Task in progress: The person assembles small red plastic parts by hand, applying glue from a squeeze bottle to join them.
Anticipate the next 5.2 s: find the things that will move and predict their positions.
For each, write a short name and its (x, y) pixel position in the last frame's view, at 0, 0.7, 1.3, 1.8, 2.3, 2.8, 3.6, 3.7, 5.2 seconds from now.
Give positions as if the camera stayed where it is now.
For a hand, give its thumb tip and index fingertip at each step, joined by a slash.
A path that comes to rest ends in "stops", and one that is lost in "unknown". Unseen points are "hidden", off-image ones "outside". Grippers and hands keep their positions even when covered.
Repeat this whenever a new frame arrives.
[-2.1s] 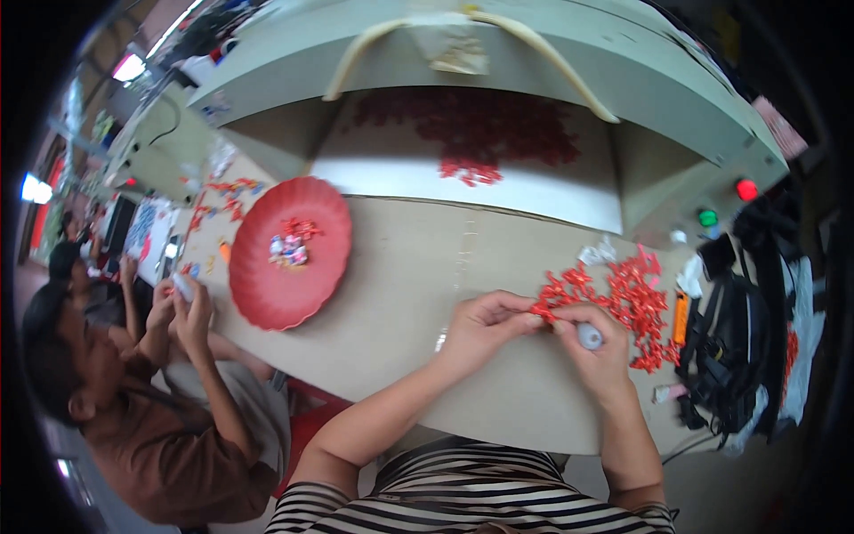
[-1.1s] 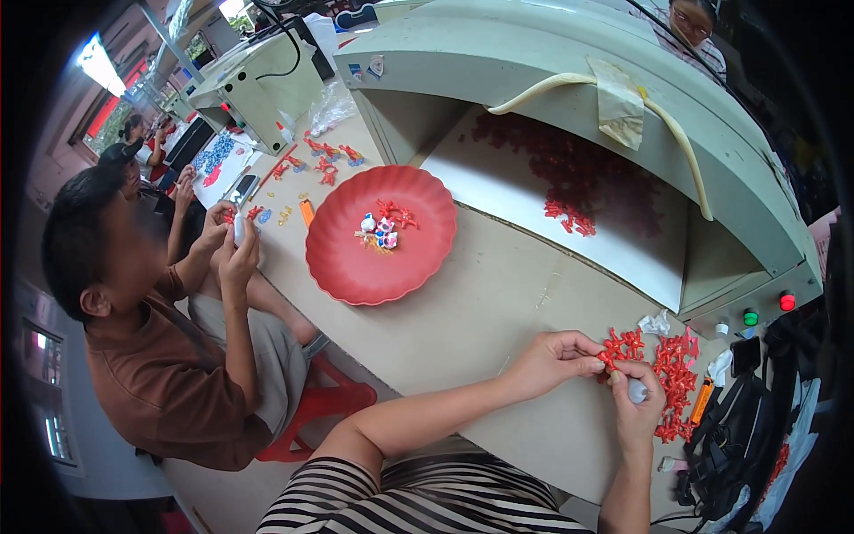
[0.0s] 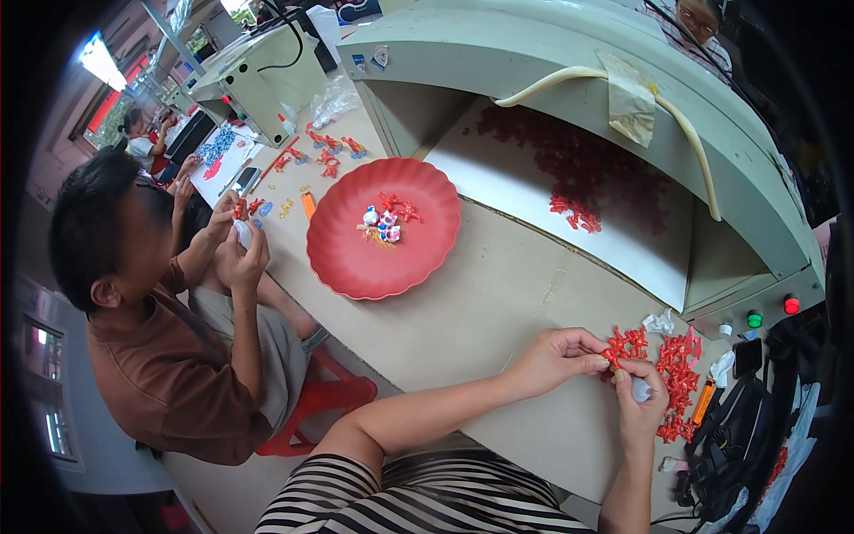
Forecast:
translucent glue squeeze bottle: (642, 390) (631, 392) (630, 391) (638, 388) (639, 379) (644, 377) (640, 373) (642, 375) (652, 364)
red plastic toy figure: (612, 356) (600, 357) (600, 356) (593, 351) (592, 365) (597, 359) (598, 362) (602, 362) (603, 354)
crumpled white tissue: (723, 368) (723, 368) (723, 368) (723, 368) (723, 368) (723, 368) (723, 368) (723, 368) (628, 354)
right hand: (620, 375)/(622, 368) (610, 378)/(616, 367) (609, 377)/(614, 366) (617, 375)/(623, 356) (615, 372)/(610, 359) (622, 368)/(617, 360) (616, 367)/(613, 363) (618, 368)/(615, 363) (627, 357)/(631, 356)

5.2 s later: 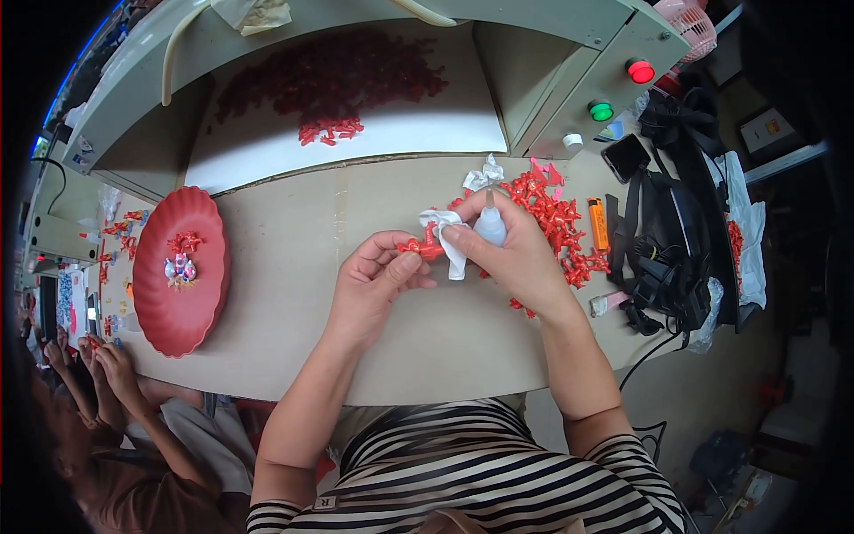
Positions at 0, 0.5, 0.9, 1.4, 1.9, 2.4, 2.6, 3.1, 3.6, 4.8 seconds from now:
translucent glue squeeze bottle: (490, 226) (628, 191) (627, 199) (618, 187) (484, 238) (478, 242) stops
red plastic toy figure: (427, 248) (414, 241) (401, 238) (402, 243) (422, 251) (417, 252) (416, 251) (419, 247) (417, 244) (413, 236)
crumpled white tissue: (446, 234) (591, 178) (602, 168) (607, 170) stops
left hand: (412, 257)/(418, 244) (396, 247)/(410, 229) (385, 245)/(402, 233) (388, 245)/(403, 220) (409, 249)/(422, 224) (409, 252)/(420, 230) (408, 251)/(419, 229) (407, 248)/(408, 216) (405, 247)/(414, 226) (397, 247)/(402, 228)
right hand: (450, 237)/(460, 232) (604, 175)/(605, 177) (622, 169)/(613, 169) (600, 165)/(593, 162) (447, 249)/(440, 240) (440, 252)/(439, 249) unknown

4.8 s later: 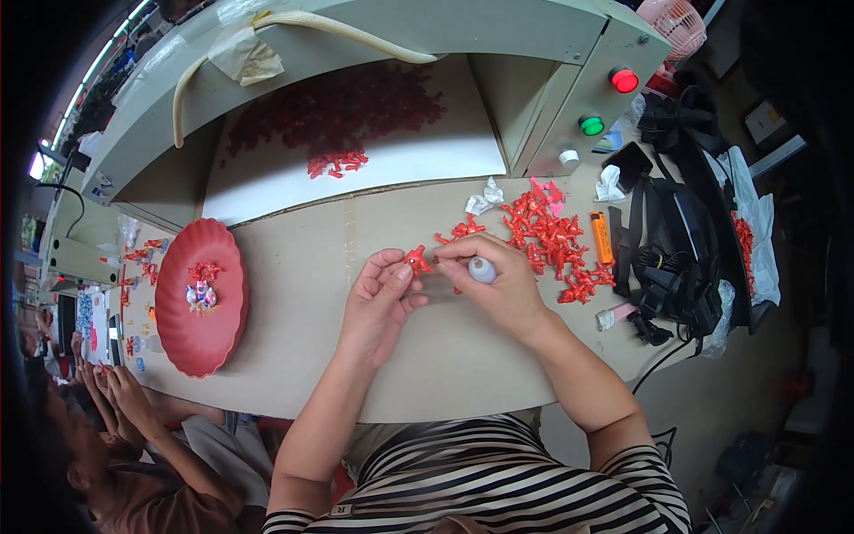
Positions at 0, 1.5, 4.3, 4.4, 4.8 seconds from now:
right hand: (450, 270)/(444, 255) (474, 276)/(490, 250) (453, 287)/(473, 256) stops

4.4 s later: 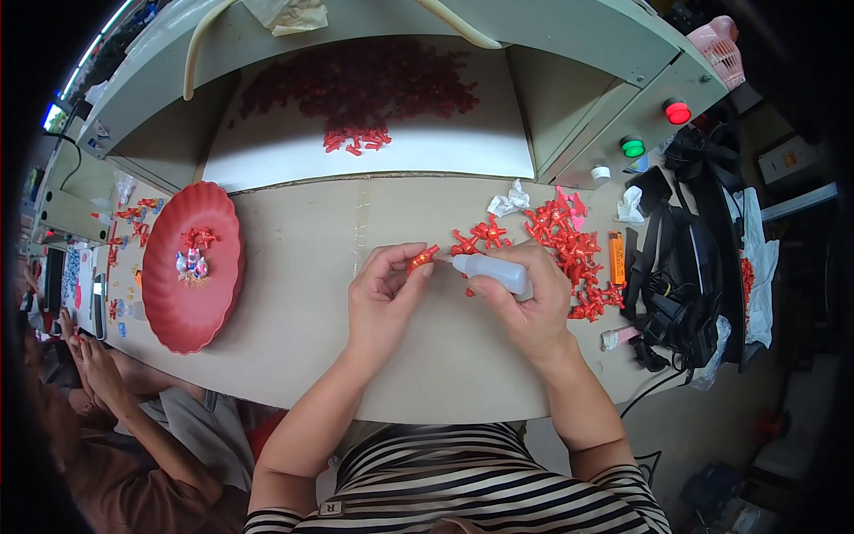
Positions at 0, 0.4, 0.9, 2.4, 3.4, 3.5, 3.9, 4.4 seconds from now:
translucent glue squeeze bottle: (495, 274) (495, 273) hidden (484, 160) hidden hidden hidden (440, 94)
red plastic toy figure: (422, 259) hidden hidden (427, 244) (435, 272) (434, 272) (444, 277) (437, 274)

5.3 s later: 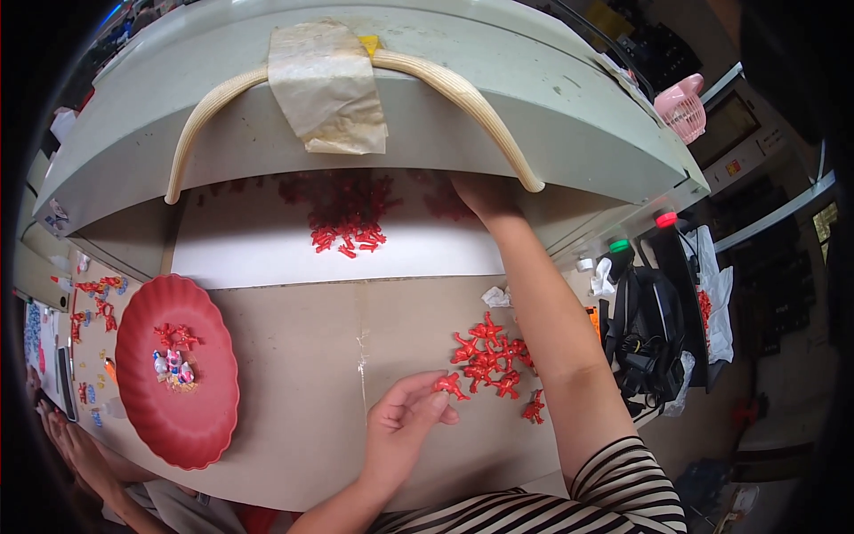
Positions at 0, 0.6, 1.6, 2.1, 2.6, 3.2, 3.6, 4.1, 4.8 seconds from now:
translucent glue squeeze bottle: (412, 188) (403, 194) (362, 240) (527, 316) (504, 351) (458, 276) (458, 192) (474, 196) (511, 346)
red plastic toy figure: (448, 386) (429, 361) (431, 360) (436, 362) (418, 356) (436, 368) (434, 362) (441, 359) (429, 363)
small red plastic limb: hidden hidden hidden (486, 315) (464, 358) hidden hidden hidden hidden
left hand: (438, 399)/(443, 381) (423, 376)/(425, 358) (429, 375)/(427, 352) (429, 376)/(430, 354) (408, 362)/(421, 355) (426, 377)/(431, 361) (423, 371)/(430, 356) (430, 369)/(437, 355) (421, 372)/(426, 350)
right hand: (450, 155)/(457, 134) (396, 209)/(399, 190) (367, 251)/(363, 231) (491, 326)/(477, 308) (484, 356)/(468, 344) (432, 296)/(432, 280) (443, 202)/(448, 175) (455, 207)/(460, 185) (481, 354)/(473, 337)

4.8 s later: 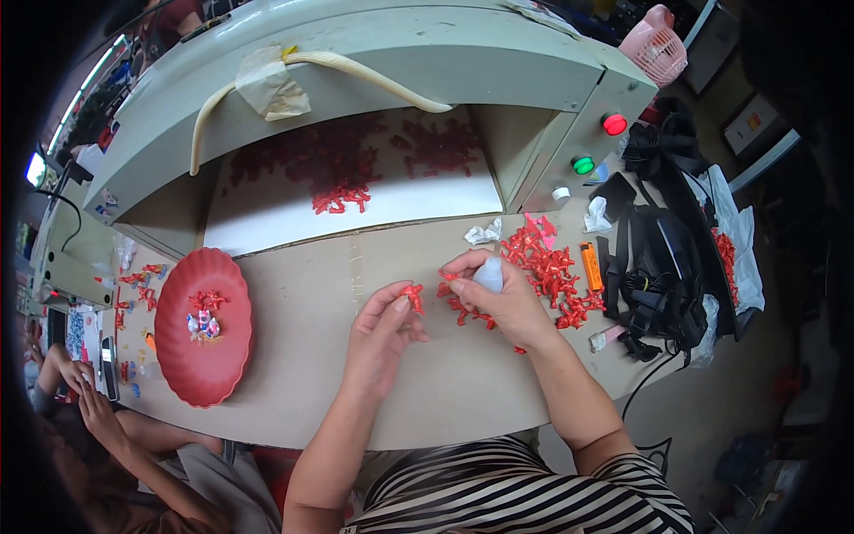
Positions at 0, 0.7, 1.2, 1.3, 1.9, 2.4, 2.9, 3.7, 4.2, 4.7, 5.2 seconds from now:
translucent glue squeeze bottle: (490, 275) (496, 273) (495, 273) (494, 276) (489, 283) (480, 289) (483, 289) (493, 280) (497, 285) (490, 298) (489, 303)
small red plastic limb: (448, 276) (460, 265) (451, 275) (451, 280) (445, 292) (435, 302) (438, 298) (449, 287) (446, 289) (441, 296) (440, 302)
left hand: (404, 304)/(412, 287) (402, 302)/(411, 288) (413, 311)/(413, 290) (417, 310)/(413, 288) (420, 315)/(412, 294) (420, 313)/(411, 294) (421, 316)/(414, 297) (420, 316)/(415, 294) (426, 319)/(424, 294) unknown
right hand: (459, 284)/(453, 270) (479, 271)/(456, 263) (476, 272)/(461, 272) (477, 274)/(462, 274) (468, 287)/(452, 284) (455, 299)/(448, 295) (458, 295)/(449, 293) (466, 292)/(456, 282) (465, 293)/(458, 285) (452, 301)/(451, 290) (455, 307)/(452, 294)

